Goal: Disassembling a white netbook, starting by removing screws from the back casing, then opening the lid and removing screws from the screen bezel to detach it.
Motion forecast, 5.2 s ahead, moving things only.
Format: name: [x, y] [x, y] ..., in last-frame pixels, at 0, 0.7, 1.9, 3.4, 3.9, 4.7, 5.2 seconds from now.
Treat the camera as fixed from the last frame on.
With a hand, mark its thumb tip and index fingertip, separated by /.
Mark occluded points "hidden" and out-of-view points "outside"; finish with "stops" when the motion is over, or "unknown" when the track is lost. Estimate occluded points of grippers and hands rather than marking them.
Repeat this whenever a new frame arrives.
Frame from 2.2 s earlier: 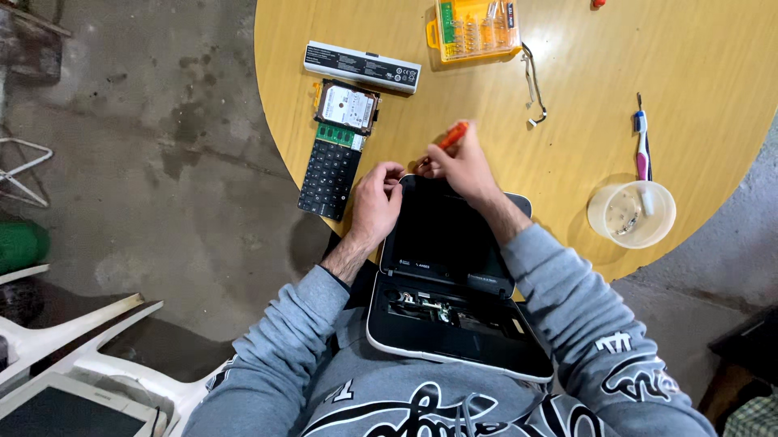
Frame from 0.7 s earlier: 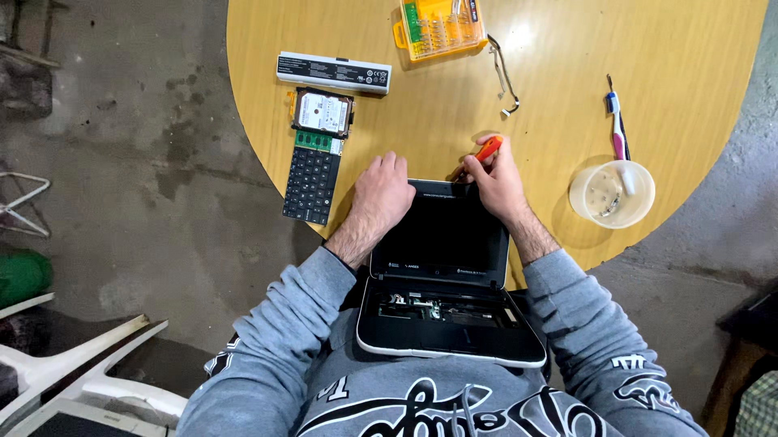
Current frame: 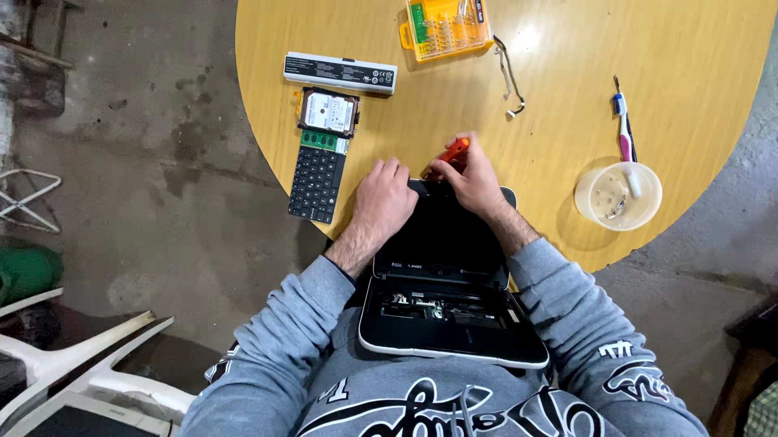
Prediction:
orange-handled screwdriver: [451, 154] [457, 154] [462, 152] [454, 155] [447, 152] [434, 162] [455, 131]
right hand: [431, 164]/[447, 146] [441, 162]/[455, 145] [449, 160]/[462, 143] [436, 168]/[450, 153] [428, 161]/[441, 145] [417, 176]/[430, 157] [433, 140]/[451, 133]

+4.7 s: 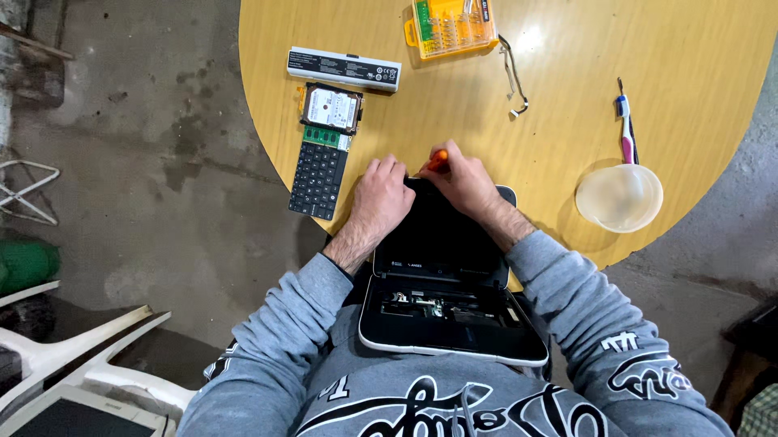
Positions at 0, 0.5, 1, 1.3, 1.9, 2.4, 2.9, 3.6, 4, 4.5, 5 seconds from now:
orange-handled screwdriver: [436, 161] [458, 131] [494, 157] [484, 168] [507, 164] [501, 160] [500, 156] [493, 160] [475, 142] [518, 161] [513, 157]
left hand: [401, 189]/[402, 180] [407, 191]/[407, 181] [432, 200]/[434, 184] [430, 200]/[433, 184] [429, 201]/[433, 184] [428, 201]/[433, 184] [429, 201]/[433, 184] [429, 200]/[434, 182] [437, 202]/[443, 185] [456, 207]/[465, 186] [459, 206]/[466, 188]
right hand: [419, 175]/[432, 156] [436, 139]/[454, 132] [472, 167]/[488, 151] [463, 179]/[476, 164] [486, 168]/[503, 157] [480, 169]/[495, 153] [479, 166]/[494, 149] [469, 171]/[485, 163] [460, 164]/[473, 148] [496, 169]/[510, 156] [491, 171]/[503, 155]

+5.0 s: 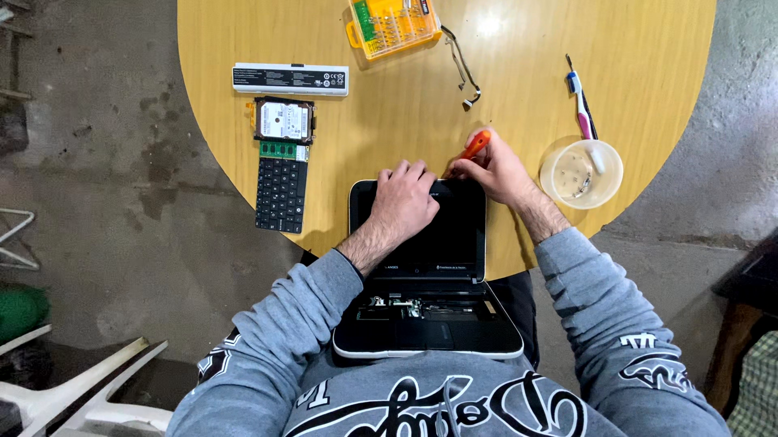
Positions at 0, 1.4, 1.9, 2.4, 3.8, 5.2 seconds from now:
orange-handled screwdriver: [474, 147] [451, 141] [471, 153] [395, 264] [481, 182] [475, 185]
left hand: [428, 202]/[433, 183] [426, 198]/[430, 184] [368, 199]/[367, 181] [367, 195]/[366, 181] [426, 193]/[426, 188] [424, 190]/[429, 189]
right hand: [454, 163]/[465, 145] [441, 153]/[456, 143] [456, 160]/[454, 157] [398, 253]/[402, 253] [474, 175]/[464, 183] [461, 184]/[454, 179]

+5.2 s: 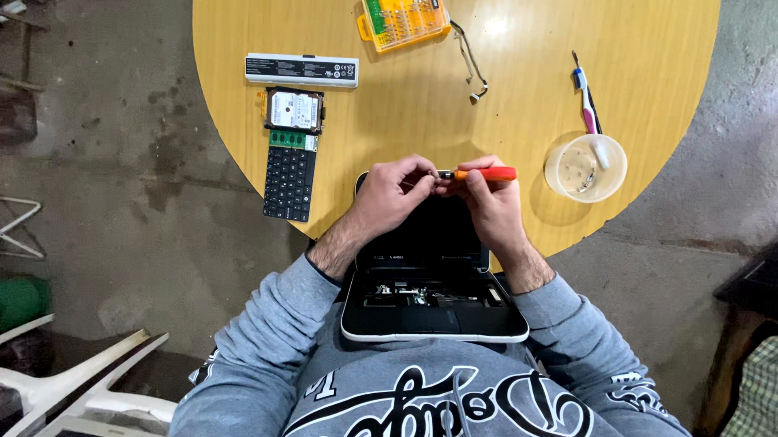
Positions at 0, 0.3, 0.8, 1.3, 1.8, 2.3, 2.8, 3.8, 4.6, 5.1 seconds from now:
orange-handled screwdriver: [483, 175] [478, 178] [460, 210] [463, 264] [492, 231] [520, 226] [525, 213] [459, 182] [443, 187] [442, 187]
left hand: [432, 178]/[438, 177] [432, 184]/[431, 183] [421, 224]/[413, 223] [426, 276]/[420, 277] [418, 240]/[413, 200] [416, 243]/[416, 213] [427, 255]/[417, 244] [420, 191]/[410, 172] stops
right hand: [469, 174]/[461, 168] [461, 178]/[457, 171] [434, 223]/[433, 213] [435, 280]/[431, 273] [468, 239]/[471, 246] [506, 221]/[505, 233] [516, 204]/[508, 224] [460, 184]/[453, 171] [442, 192]/[447, 185] [437, 191]/[436, 184]

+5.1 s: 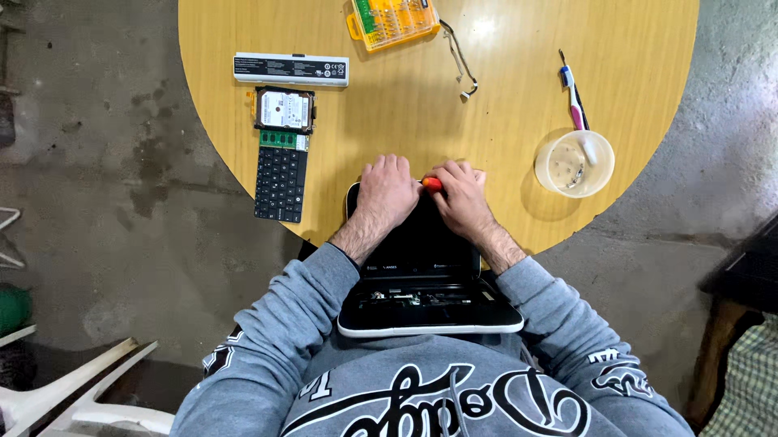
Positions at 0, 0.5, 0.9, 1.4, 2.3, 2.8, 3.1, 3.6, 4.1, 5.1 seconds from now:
white netbook with black interior: [422, 269] [419, 267] [421, 268] [404, 226] [371, 236] [379, 234] [381, 233] [383, 224] [377, 224] [395, 204]
orange-handled screwdriver: [433, 183] [437, 173] [442, 176] [480, 158] [468, 241] [549, 210] [520, 180] [508, 182] [489, 201] [513, 188]
left hand: [411, 184]/[403, 172] [354, 190]/[355, 185] [353, 208]/[361, 199] [377, 136]/[380, 143] [441, 171]/[449, 177] [452, 168]/[441, 180] [434, 160]/[432, 169] [418, 137]/[427, 148] [381, 103]/[391, 131] [309, 188]/[315, 184]
right hand: [428, 188]/[426, 181] [434, 182]/[435, 175] [436, 185]/[433, 175] [465, 165]/[467, 154] [463, 239]/[463, 247] [535, 200]/[520, 202] [498, 179]/[507, 173] [490, 182]/[486, 185] [459, 212]/[475, 216] [462, 204]/[496, 201]

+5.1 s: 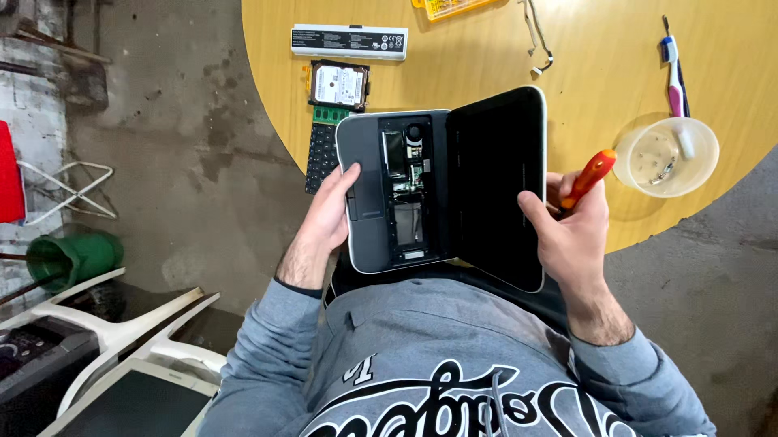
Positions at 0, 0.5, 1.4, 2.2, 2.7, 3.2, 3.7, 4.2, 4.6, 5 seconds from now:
white netbook with black interior: [446, 188] [450, 142] [497, 141] [471, 56] [375, 60] [386, 72] [445, 111] [456, 130] [463, 141] [471, 161]
orange-handled screwdriver: [586, 181] [637, 179] hidden [655, 153] [485, 177] [491, 177] [708, 192] [745, 151] outside [634, 189]
left hand: [358, 166]/[365, 161] [381, 153]/[367, 147] [456, 178]/[481, 166] [387, 121]/[361, 101] [288, 111]/[264, 98] [304, 120]/[292, 118] [370, 152]/[363, 147] [385, 161]/[376, 159] [393, 168]/[381, 158] [393, 162]/[385, 152]
right hand: [521, 194]/[563, 194] [552, 190]/[604, 198] [551, 166]/[567, 156] [575, 148]/[613, 169] [473, 180]/[488, 168] [480, 175]/[488, 170] [698, 180]/[721, 184] [701, 144]/[705, 143] [732, 166]/[713, 185] [568, 195]/[600, 210]

